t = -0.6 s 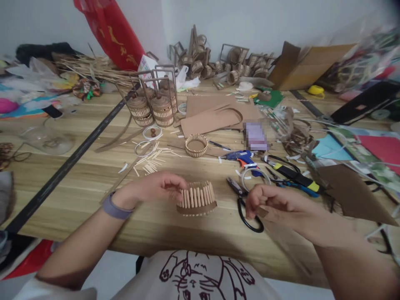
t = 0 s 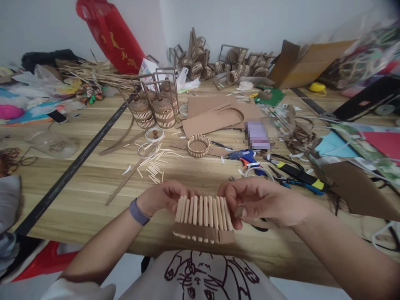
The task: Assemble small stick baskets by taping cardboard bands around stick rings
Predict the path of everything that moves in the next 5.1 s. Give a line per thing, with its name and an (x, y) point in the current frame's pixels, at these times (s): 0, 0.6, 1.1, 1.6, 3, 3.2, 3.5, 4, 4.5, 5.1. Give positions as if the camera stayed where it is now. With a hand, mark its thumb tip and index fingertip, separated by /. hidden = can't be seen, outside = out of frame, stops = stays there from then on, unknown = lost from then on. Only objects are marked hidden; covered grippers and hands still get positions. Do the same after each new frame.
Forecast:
stick basket with tall sides: (203, 219) (208, 223) (211, 233) (209, 237) (212, 245) (213, 248) (215, 244) (217, 236) (215, 229) (213, 236)
narrow cardboard band: (241, 213) (232, 224) (230, 219) (224, 223) (224, 233) (224, 236) (221, 234) (219, 231) (224, 229) (223, 237)
left hand: (181, 208)/(178, 208) (216, 238)/(214, 218) (219, 213)/(208, 229) (219, 212)/(200, 231) (224, 235)/(201, 247) (224, 237)/(200, 250) (217, 234)/(202, 245) (222, 232)/(217, 240) (214, 229)/(206, 239) (220, 241)/(204, 253)
right hand: (237, 215)/(237, 212) (227, 225)/(233, 225) (232, 222)/(243, 227) (224, 231)/(243, 232) (228, 229)/(228, 230) (229, 229)/(224, 234) (233, 227)/(229, 239) (226, 228)/(226, 240) (237, 223)/(234, 223) (232, 227)/(227, 237)

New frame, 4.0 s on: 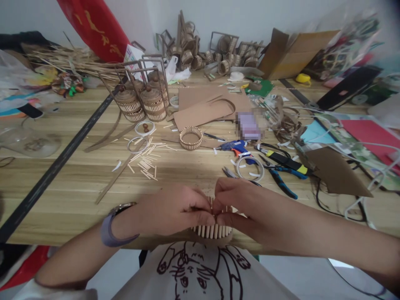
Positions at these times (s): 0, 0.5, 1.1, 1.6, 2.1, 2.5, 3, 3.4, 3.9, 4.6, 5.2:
stick basket with tall sides: (211, 223) (209, 218) (207, 223) (206, 222) (208, 214) (207, 211) (208, 213) (207, 212) (208, 209) (210, 212) (209, 204)
narrow cardboard band: (213, 218) (217, 216) (217, 224) (212, 226) (211, 215) (214, 213) (216, 218) (213, 219) (214, 214) (216, 216) (218, 207)
left hand: (216, 219)/(211, 228) (208, 217)/(201, 227) (214, 228)/(199, 241) (205, 229)/(196, 242) (222, 222)/(212, 233) (212, 222)/(200, 233) (212, 228)/(202, 238) (210, 230)/(202, 239) (215, 217)/(213, 228) (207, 219)/(202, 232) (219, 209)/(214, 220)
right hand: (219, 215)/(220, 226) (230, 210)/(227, 209) (225, 214)/(221, 223) (226, 212)/(223, 225) (217, 212)/(213, 212) (225, 206)/(220, 207) (222, 214)/(217, 215) (222, 210)/(221, 219) (218, 215)/(217, 219) (229, 203)/(224, 214) (224, 207)/(219, 209)

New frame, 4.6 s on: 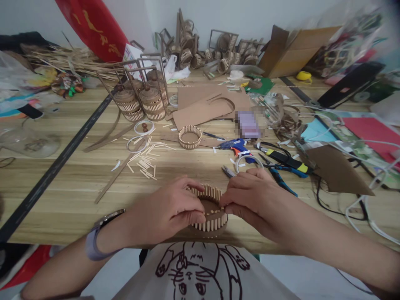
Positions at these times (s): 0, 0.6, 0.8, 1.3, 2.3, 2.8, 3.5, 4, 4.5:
stick basket with tall sides: (208, 211) (207, 203) (207, 201) (210, 204) (207, 200) (209, 206) (205, 200) (209, 203) (209, 203)
narrow cardboard band: (214, 215) (217, 206) (217, 204) (219, 212) (222, 209) (217, 217) (210, 204) (206, 206) (209, 200)
left hand: (205, 219)/(200, 231) (217, 208)/(213, 219) (212, 206)/(207, 217) (211, 218)/(206, 229) (208, 213)/(205, 223) (207, 221)/(201, 231) (198, 208)/(193, 217) (198, 210)/(201, 212) (205, 200)/(203, 207)
right hand: (228, 202)/(223, 213) (222, 206)/(218, 208) (230, 207)/(224, 207) (231, 202)/(221, 207) (239, 205)/(229, 203) (231, 205)/(226, 214) (228, 182)/(220, 181) (214, 199)/(217, 206) (212, 196)/(215, 203)

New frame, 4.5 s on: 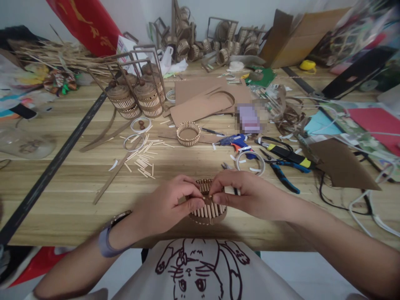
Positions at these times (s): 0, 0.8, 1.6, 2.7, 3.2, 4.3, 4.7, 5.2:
stick basket with tall sides: (208, 203) (210, 203) (211, 210) (208, 205) (189, 165) (182, 158) stops
narrow cardboard band: (208, 200) (210, 201) (210, 209) (208, 203) hidden hidden hidden hidden
rectangular cardboard sheet: (202, 106) (202, 106) (202, 106) (202, 106) (202, 106) (200, 107) (200, 91) outside
long cardboard strip: hidden hidden hidden hidden hidden hidden (183, 111) (195, 92)
left hand: (203, 200)/(202, 207) (206, 203)/(205, 207) (209, 210)/(211, 213) (207, 205)/(206, 209) (192, 176)/(192, 179) (169, 125)/(171, 125) (177, 117)/(175, 112) (160, 122)/(163, 121)
right hand: (211, 196)/(214, 203) (211, 199)/(211, 206) (211, 209)/(213, 213) (207, 202)/(205, 196) (213, 186)/(211, 182) (208, 114)/(206, 108) (212, 102)/(210, 97) (284, 1)/(267, 16)

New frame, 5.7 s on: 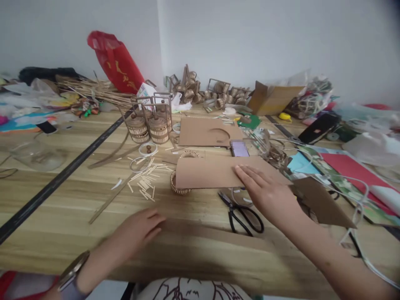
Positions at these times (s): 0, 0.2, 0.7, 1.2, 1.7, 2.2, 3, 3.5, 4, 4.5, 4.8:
shallow stick basket: (189, 154) (189, 154) (189, 154) (189, 154) (190, 159) (176, 167) (191, 152) stops
rectangular cardboard sheet: (225, 172) (217, 152) (201, 129) stops
long cardboard strip: (212, 236) (216, 237) (209, 234) (209, 234) (209, 234) (209, 234) (209, 234) (209, 234) (224, 243) (226, 245) (224, 251)
wide cardboard strip: (205, 167) (205, 167) (205, 167) (205, 167) (204, 166) (192, 143) (217, 182) (226, 177) (218, 178) (255, 159) (227, 192)
pen: (209, 161) (208, 160) (207, 160) (241, 159) (210, 165) (210, 149) (243, 206) (253, 200) (238, 196) (278, 184) (250, 218)
left hand: (156, 226)/(166, 224) (159, 227)/(169, 227) (159, 230)/(170, 230) (166, 211)/(174, 203) (185, 169)/(185, 171) (169, 176)/(169, 179) (185, 155)/(186, 155) (199, 239)/(199, 231) (196, 248)/(196, 241) (197, 243)/(195, 243) (197, 247)/(192, 248)
right hand: (252, 184)/(233, 169) (243, 161)/(231, 148) (206, 155)/(206, 151) (228, 153)/(224, 152) (206, 171)/(205, 166) (202, 154)/(203, 149) (233, 210)/(237, 202) (241, 202)/(246, 198) (239, 200)/(236, 191) (268, 186)/(270, 182) (243, 218)/(247, 214)

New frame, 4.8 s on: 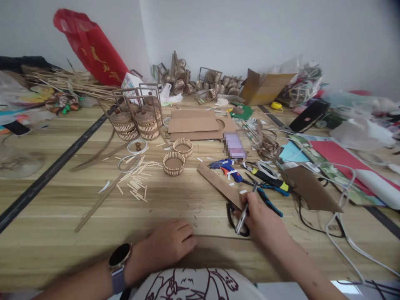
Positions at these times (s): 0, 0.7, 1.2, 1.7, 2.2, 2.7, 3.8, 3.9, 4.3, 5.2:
long cardboard strip: (220, 245) (212, 210) (197, 212) (203, 211) (208, 214) (208, 207) (207, 216) (207, 216) (201, 208) (209, 208)
wide cardboard strip: (222, 186) (216, 169) (203, 204) (204, 203) (209, 207) (209, 199) (208, 210) (208, 210) (202, 201) (210, 202)
pen: (246, 210) (246, 184) (221, 213) (247, 211) (257, 221) (251, 206) (250, 196) (256, 204) (239, 214) (258, 213)
black scissors: (236, 217) (234, 191) (235, 182) stops
left hand: (194, 243)/(189, 244) (189, 215)/(189, 211) (175, 214)/(180, 202) (172, 206)/(178, 199) (171, 214)/(178, 201) (173, 209)/(179, 197) (164, 217)/(175, 203) (164, 217)/(175, 203) (169, 210)/(177, 194) (171, 205)/(173, 198)
right hand: (238, 210)/(242, 206) (236, 187)/(239, 182) (213, 215)/(213, 210) (237, 213)/(235, 204) (246, 218)/(243, 211) (242, 203)/(240, 199) (243, 192)/(246, 191) (243, 199)/(244, 196) (231, 211)/(231, 208) (251, 208)/(249, 208)

